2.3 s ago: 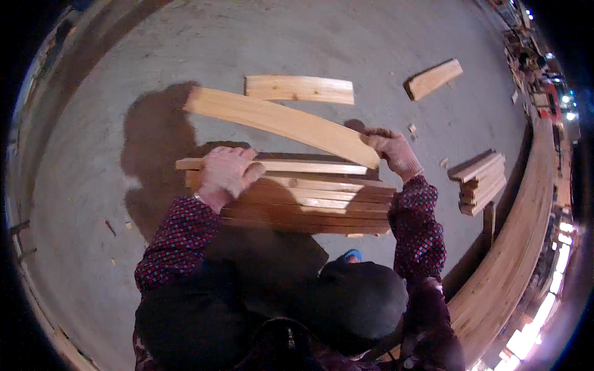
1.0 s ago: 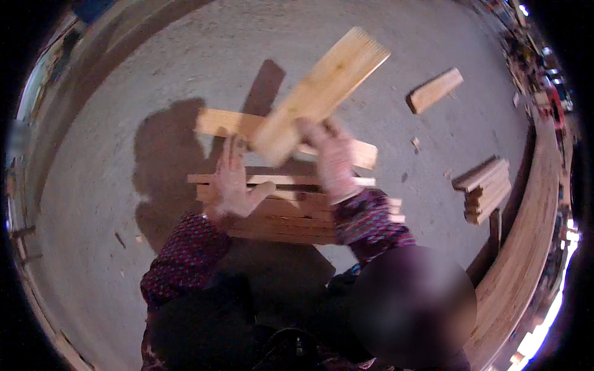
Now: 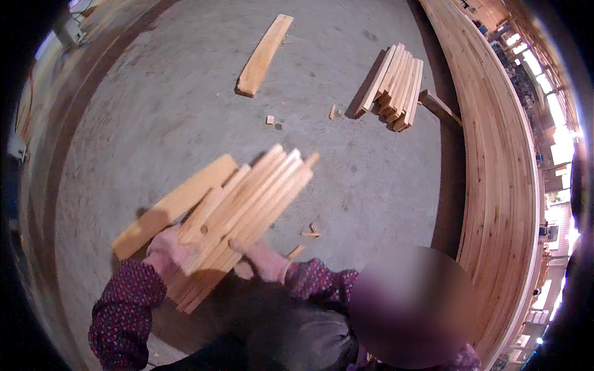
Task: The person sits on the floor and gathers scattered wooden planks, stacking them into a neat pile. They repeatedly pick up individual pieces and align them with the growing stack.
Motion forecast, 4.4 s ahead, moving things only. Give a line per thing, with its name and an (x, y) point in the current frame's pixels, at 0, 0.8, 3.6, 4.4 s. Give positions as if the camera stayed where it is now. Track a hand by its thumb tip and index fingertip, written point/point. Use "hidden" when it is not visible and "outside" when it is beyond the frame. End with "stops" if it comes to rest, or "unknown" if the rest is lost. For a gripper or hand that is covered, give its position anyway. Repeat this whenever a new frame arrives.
long wide wooden plank: (174, 203) (174, 203) (174, 203) (167, 186)
short knotted wooden plank: (198, 218) (205, 147) stops
large stack of wooden planks: (239, 218) (240, 150) (245, 140) (243, 138)
long pale wooden plank: (377, 79) (373, 71) (241, 46) (241, 46)
left hand: (196, 245)/(191, 229) (219, 157)/(200, 145) (261, 183)/(234, 155) (214, 158)/(222, 147)
right hand: (234, 237)/(226, 242) (356, 103)/(368, 107) (264, 87)/(261, 89) (181, 170)/(166, 163)

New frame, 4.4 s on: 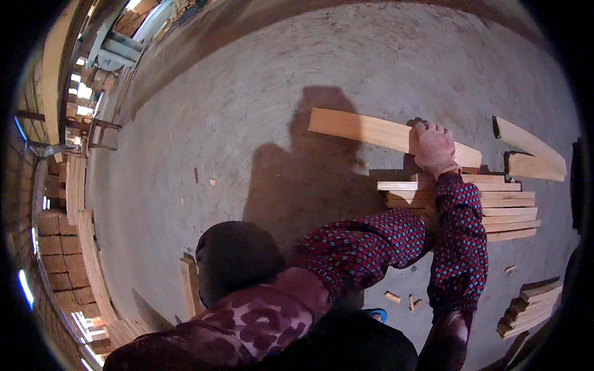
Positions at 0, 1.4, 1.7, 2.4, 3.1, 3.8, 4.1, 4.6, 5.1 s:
long wide wooden plank: (397, 136) (424, 128) (541, 241) (501, 307) (498, 283) (525, 279) stops
left hand: (453, 182)/(464, 185) (445, 187)/(459, 183) (454, 226)/(463, 194) (443, 223)/(462, 188) (444, 228)/(463, 191) (434, 235)/(453, 193) (434, 232)/(456, 195) (438, 232)/(457, 192) (433, 237)/(454, 195)
right hand: (422, 148)/(419, 127) (481, 202)/(493, 169) (526, 262)/(519, 245) (503, 292)/(509, 271) (492, 281)/(484, 268) (527, 298)/(526, 314) (527, 285)/(530, 293) (519, 289)/(523, 294) (532, 265)/(538, 289)

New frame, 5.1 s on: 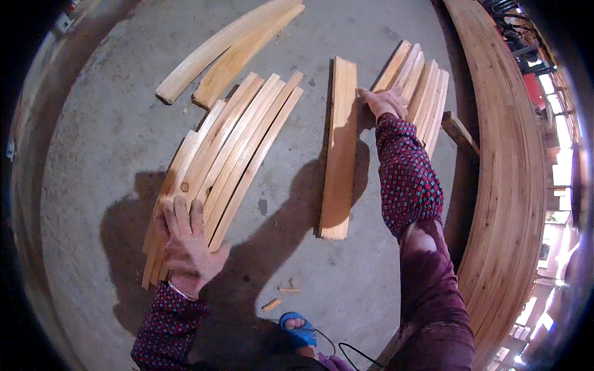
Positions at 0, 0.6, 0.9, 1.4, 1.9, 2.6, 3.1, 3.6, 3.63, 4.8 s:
pale plank with small dark knot: hidden (426, 77) (402, 129) (374, 243) (351, 221) (210, 239) (195, 218) (321, 237) (327, 237) (209, 43)
narrow finger-jointed plank: hidden (414, 73) (393, 137) (369, 277) (356, 344) (221, 338) (167, 330) hidden hidden outside
yellowish finger-jointed plank: hidden (409, 74) (383, 134) (355, 239) (323, 229) (205, 285) (168, 258) hidden hidden (265, 284)
left hand: (225, 244)/(191, 202) (229, 241)/(200, 202) (221, 237)/(192, 200) (220, 232)/(192, 194) (287, 278)/(259, 229) (189, 275)/(165, 247) (229, 257)/(208, 242) (255, 306)/(257, 258) (258, 305)/(260, 255) (234, 275)/(233, 249)
right hand: (362, 92)/(400, 90) (394, 110)/(399, 111) (381, 192)/(383, 176) (354, 279)/(371, 264) (340, 284)/(359, 254) (232, 291)/(231, 269) (282, 309)/(244, 301) (384, 263)/(360, 244) (386, 260)/(361, 243) (222, 80)/(238, 10)

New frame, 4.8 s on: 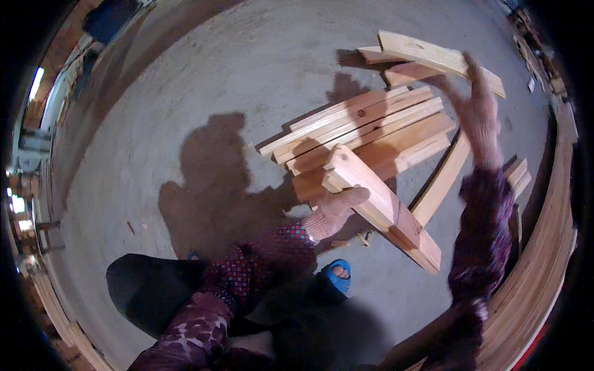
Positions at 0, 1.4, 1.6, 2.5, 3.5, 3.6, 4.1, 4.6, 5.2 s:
short knotted wooden plank: (336, 109) (336, 109) (336, 109) (336, 109) (336, 109) (336, 109) (336, 109) (328, 156) (323, 154)
large stack of wooden planks: (362, 134) (362, 134) (362, 134) (362, 134) (362, 134) (362, 134) (362, 134) (359, 171) (381, 179)
pale plank with small dark knot: (444, 58) (430, 68) stops
narrow finger-jointed plank: (385, 202) (483, 236) (447, 240) (461, 221) (467, 218) stops
yellowish finger-jointed plank: (371, 215) (385, 207) (385, 204) (367, 259) (372, 254) (374, 240) (362, 78) (338, 118) (348, 111)
left hand: (362, 190)/(367, 177) (333, 161)/(363, 157) (340, 161)/(369, 154) (312, 226)/(332, 228) (372, 287)/(384, 269) (369, 244)/(379, 215) (315, 112)/(310, 100) (308, 165)/(302, 156) (311, 172)/(313, 127)
right hand: (445, 81)/(466, 57) (534, 268)/(527, 232) (481, 270)/(477, 244) (507, 210)/(496, 201) (379, 271)/(379, 254) (383, 253)/(382, 235) (350, 192)/(382, 191) (357, 202)/(372, 200) (404, 206)/(416, 209)

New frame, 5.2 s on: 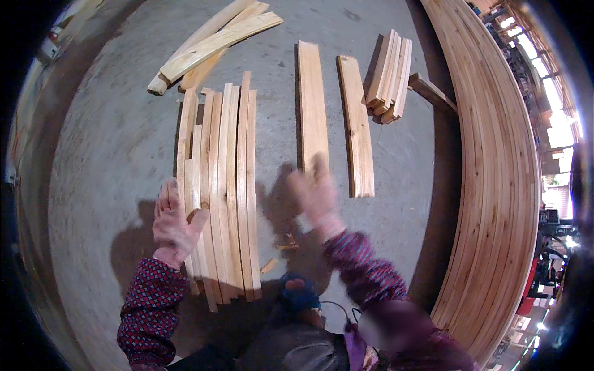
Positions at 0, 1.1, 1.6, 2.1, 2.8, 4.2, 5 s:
bundle of finger-jointed planks: (383, 72) (397, 109) (345, 158) (338, 162) (351, 155) (355, 122) (357, 193)
small bundle of wooden planks: (400, 80) (400, 80) (385, 146) (378, 144) stops
left hand: (201, 213)/(172, 181) (208, 193)/(182, 163) (352, 196)/(311, 177) (320, 162)/(324, 160) (317, 136)/(333, 142) (326, 251)/(303, 195) (334, 234)/(299, 181)
right hand: (291, 172)/(309, 160) (408, 144)/(394, 143) (352, 204)/(358, 192) (376, 198)/(372, 189) (361, 196)/(357, 168) (309, 232)/(318, 196) (278, 248)/(271, 222)

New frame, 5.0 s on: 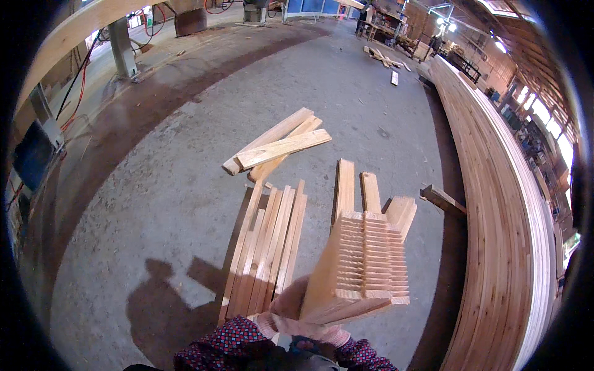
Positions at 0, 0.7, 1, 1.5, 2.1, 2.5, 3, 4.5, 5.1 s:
long wide wooden plank: (345, 190) (345, 190) (345, 190) (345, 190) (345, 190) (345, 190) (345, 190) (348, 223) (346, 235)
large stack of wooden planks: (265, 246) (265, 246) (265, 246) (265, 246) (265, 246) (264, 255) (253, 249) stops
bundle of finger-jointed planks: (357, 269) (240, 236) (183, 241) (228, 255) (253, 245) stops
small bundle of wooden planks: (400, 218) (400, 218) (400, 218) (373, 259) (370, 255) (373, 255) (382, 252) (327, 225) (329, 233)
left hand: (340, 301)/(324, 263) (240, 249)/(231, 234) (178, 225)/(176, 219) (228, 257)/(218, 246) (307, 313)/(303, 302) (291, 304)/(286, 294) (296, 307)/(301, 280) (321, 272)/(297, 252) (323, 260)/(301, 251)
right hand: (296, 312)/(295, 293) (254, 312)/(279, 268) (366, 287)/(388, 280) (364, 274)/(381, 271) (359, 264)/(374, 262) (358, 267)/(372, 263) (368, 265)/(372, 266) (345, 239)/(353, 239) (337, 261)/(338, 260)

